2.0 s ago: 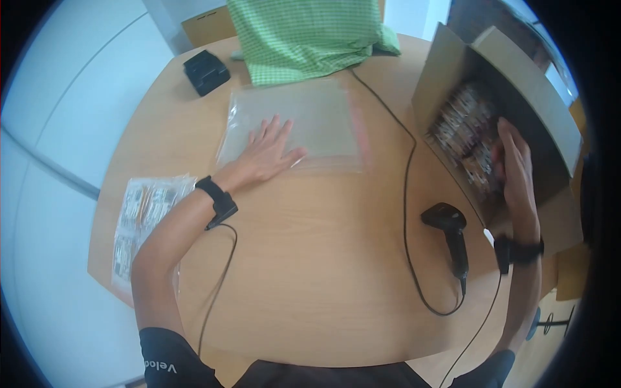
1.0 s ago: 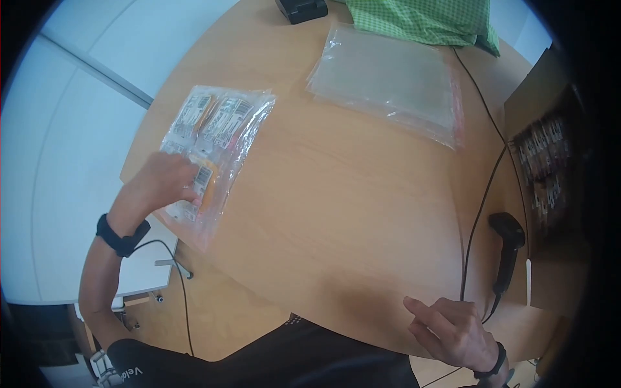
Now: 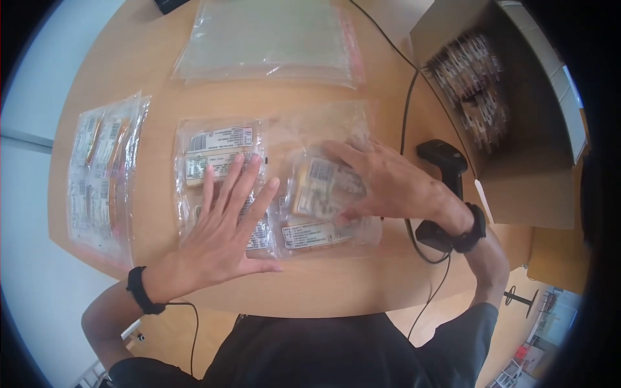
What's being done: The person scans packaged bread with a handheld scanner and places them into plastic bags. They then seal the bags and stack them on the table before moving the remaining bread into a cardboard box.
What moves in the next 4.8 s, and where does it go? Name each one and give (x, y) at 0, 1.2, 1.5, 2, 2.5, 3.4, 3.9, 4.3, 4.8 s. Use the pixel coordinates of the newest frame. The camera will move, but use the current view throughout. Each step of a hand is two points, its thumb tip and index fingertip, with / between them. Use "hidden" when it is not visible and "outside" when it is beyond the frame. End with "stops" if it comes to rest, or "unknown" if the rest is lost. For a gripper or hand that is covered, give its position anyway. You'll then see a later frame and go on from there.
clear plastic bag: (277, 182) (294, 184) (313, 189) (299, 185) (295, 181) (298, 10) (260, 59) (261, 40) (261, 40)
packaged bread: (325, 189) (501, 103) hidden hidden hidden hidden hidden hidden hidden
packaged bread: (318, 233) (497, 108) hidden hidden hidden hidden hidden hidden hidden
packaged bread: (221, 153) (221, 153) (221, 153) (248, 149) (281, 212) (525, 93) (502, 85) hidden hidden
packaged bread: (233, 225) (233, 225) (233, 225) (233, 225) (233, 225) (513, 101) (495, 93) hidden hidden
left hand: (277, 268)/(275, 177) (273, 275)/(282, 194) (296, 277)/(316, 196) (257, 269)/(232, 183) (256, 261)/(219, 179) outside (257, 61)/(260, 23) (247, 50)/(236, 26) (109, 227)/(96, 223)
right hand: (341, 206)/(320, 154) (516, 110)/(516, 110) (431, 190)/(412, 177) (305, 145)/(298, 127) (304, 211)/(291, 169) (530, 125)/(527, 113) (512, 70)/(506, 80) (419, 210)/(424, 154) (359, 268)/(338, 242)

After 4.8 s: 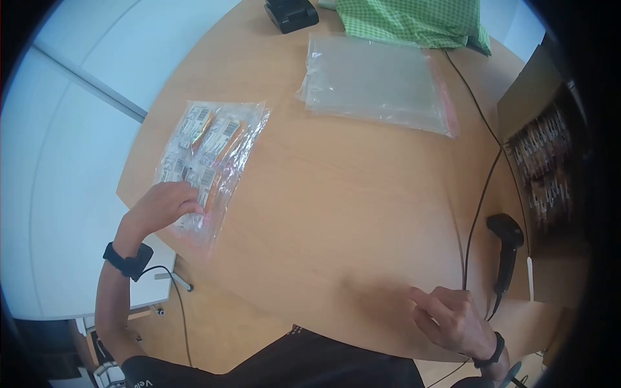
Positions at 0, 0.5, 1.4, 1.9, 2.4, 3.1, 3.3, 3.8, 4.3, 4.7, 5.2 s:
clear plastic bag: (209, 170) (336, 233) (360, 222) (369, 215) (379, 219) (366, 235) (365, 236) (373, 214) (370, 225) (389, 214) (363, 80)
packaged bread: (202, 186) (369, 227) (407, 216) (412, 281) (571, 181) hidden hidden hidden hidden hidden hidden
packaged bread: (173, 175) (337, 273) (391, 263) (413, 298) (566, 186) hidden hidden hidden hidden hidden hidden
packaged bread: (223, 136) (285, 174) (346, 195) (346, 195) (346, 195) (346, 195) (346, 195) (371, 180) (339, 224) (398, 220) (579, 153)
packaged bread: (194, 126) (280, 243) (329, 253) (329, 253) (329, 253) (329, 253) (329, 253) (329, 253) (339, 252) (370, 239) (574, 158)
left hand: (203, 213)/(187, 205) (372, 192)/(343, 211) (345, 293)/(354, 216) (339, 295)/(356, 222) (338, 295)/(358, 225) (338, 301)/(362, 232) (314, 293)/(322, 214) (316, 284)/(309, 207) (312, 270)/(303, 199) (309, 156)/(311, 146) (300, 44)/(296, 38)
right hand: (418, 313)/(412, 286) (399, 295)/(389, 272) (417, 219)/(416, 200) (426, 280)/(424, 253) unknown

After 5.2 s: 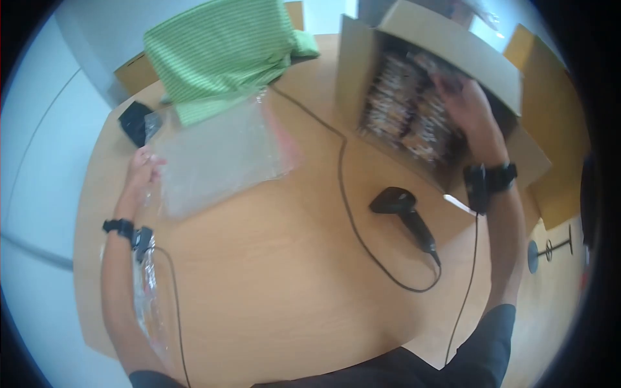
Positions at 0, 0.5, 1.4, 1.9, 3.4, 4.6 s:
clear plastic bag: (144, 296) (144, 296) (181, 316) (240, 288) (256, 281) (275, 282)
packaged bread: hidden hidden (202, 313) (249, 252) (346, 238) hidden
packaged bread: hidden hidden (199, 346) (278, 301) (335, 257) hidden
packaged bread: (137, 268) (137, 268) (137, 268) (137, 268) (137, 268) (248, 257)
packaged bread: hidden hidden (166, 334) (233, 323) (233, 323) (261, 316)
left hand: (155, 153)/(151, 147) (197, 191)/(181, 168) (192, 294)/(177, 305) (265, 342)/(225, 290) (264, 344)/(233, 290) (272, 336)/(226, 279)
right hand: (455, 66)/(446, 65) (438, 87)/(432, 91) (323, 349)/(287, 345) (284, 258)/(270, 246) (375, 240)/(363, 234) (329, 287)/(302, 266)

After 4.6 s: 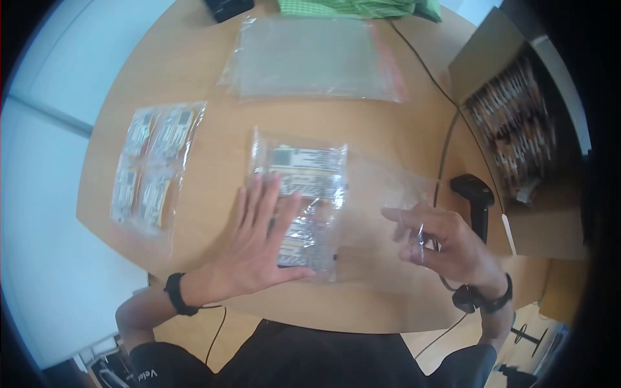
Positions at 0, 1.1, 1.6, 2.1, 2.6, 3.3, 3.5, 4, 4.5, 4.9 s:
clear plastic bag: (344, 213) (348, 204) (354, 233) (316, 49) (321, 58) stops
clear plastic bag: (155, 173) (155, 173) (155, 173) (155, 173) (155, 173) (166, 191) (296, 205) (334, 200) (337, 200) (345, 200)
packaged bread: (306, 173) (308, 212) (315, 251) (554, 148) (536, 131) hidden hidden hidden hidden hidden
packaged bread: (301, 244) (312, 233) (334, 269) (553, 157) (534, 137) hidden hidden hidden hidden hidden
packaged bread: (153, 199) (153, 199) (153, 199) hidden hidden (192, 229) (353, 199) (364, 190) (391, 225) (406, 254)
packaged bread: (124, 192) (124, 192) (124, 192) hidden hidden (154, 246) (312, 257) (362, 246) (362, 246) (381, 277)
packaged bread: (175, 133) (175, 133) (175, 133) hidden hidden (185, 137) (247, 144) (272, 159) stops
packaged bread: (140, 131) (140, 131) (140, 131) (140, 131) (140, 131) (141, 163) (237, 227) (269, 230) stops
left hand: (304, 272)/(287, 188) (292, 239)/(260, 146) (280, 187)/(274, 159) (237, 14)/(228, 1) (279, 60)/(272, 42) (217, 200)/(194, 216) (343, 154)/(319, 183) (315, 277)/(327, 189) (314, 279)/(333, 193) (308, 281)/(329, 197)
right hand: (405, 246)/(387, 210) (325, 222)/(322, 185) (340, 271)/(332, 237) (567, 167)/(562, 157) (561, 111)/(551, 119) (389, 306)/(374, 278) (374, 273)/(356, 246) (380, 191)/(385, 162) (400, 222)/(391, 203) (398, 267)/(401, 238)

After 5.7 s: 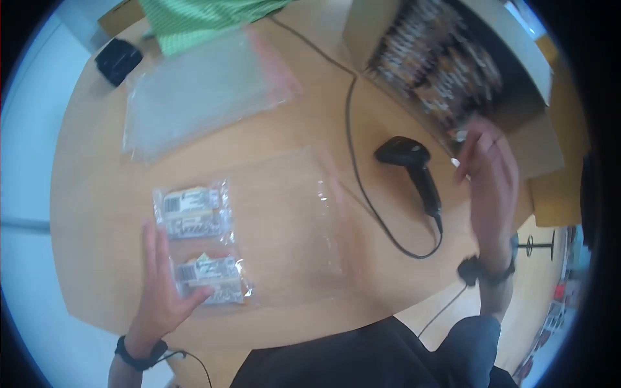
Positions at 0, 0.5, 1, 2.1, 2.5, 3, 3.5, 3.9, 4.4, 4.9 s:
clear plastic bag: (252, 233) (260, 242) (260, 232) (206, 78) (209, 90) (201, 88) stops
packaged bread: (196, 211) (211, 210) (226, 208) (459, 105) (483, 71) hidden hidden hidden hidden hidden
packaged bread: (211, 279) (230, 282) (239, 274) (468, 124) (482, 79) hidden hidden hidden hidden hidden
left hand: (215, 293)/(163, 228) (244, 294)/(188, 231) (257, 305)/(195, 231) (125, 91)/(131, 97) (151, 103)/(133, 81) (199, 103)/(199, 114) (193, 137)/(203, 166) (201, 141)/(211, 169) (204, 151)/(211, 180) (210, 149)/(217, 177)
right hand: (477, 145)/(462, 126) (325, 248)/(293, 241) (242, 203)/(245, 184) (492, 141)/(478, 125) (502, 59)/(497, 63) (302, 219)/(294, 196) (322, 144)/(314, 139) stops

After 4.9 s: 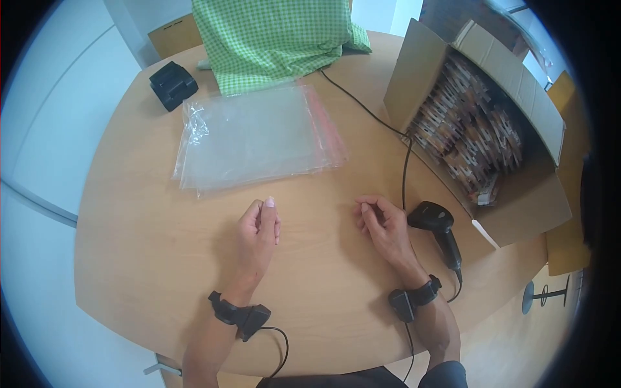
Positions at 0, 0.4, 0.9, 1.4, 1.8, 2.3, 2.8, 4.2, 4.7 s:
clear plastic bag: (258, 136) (258, 136) (258, 136) (258, 136) (258, 136) (258, 136) (258, 136) (295, 223) (291, 244)
left hand: (271, 199)/(273, 224) (275, 198)/(276, 222) (262, 189)/(265, 215) (266, 186)/(266, 212) (264, 186)/(267, 211) (265, 187)/(269, 212) (265, 187)/(269, 212) (290, 283)/(297, 269) (299, 318)/(303, 286)
right hand: (364, 206)/(357, 202) (364, 207)/(357, 203) (378, 189)/(376, 207) (379, 185)/(378, 204) (376, 176)/(375, 195) (373, 178)/(372, 196) (373, 178)/(372, 196) (495, 185)/(500, 174) (521, 168)/(524, 148)

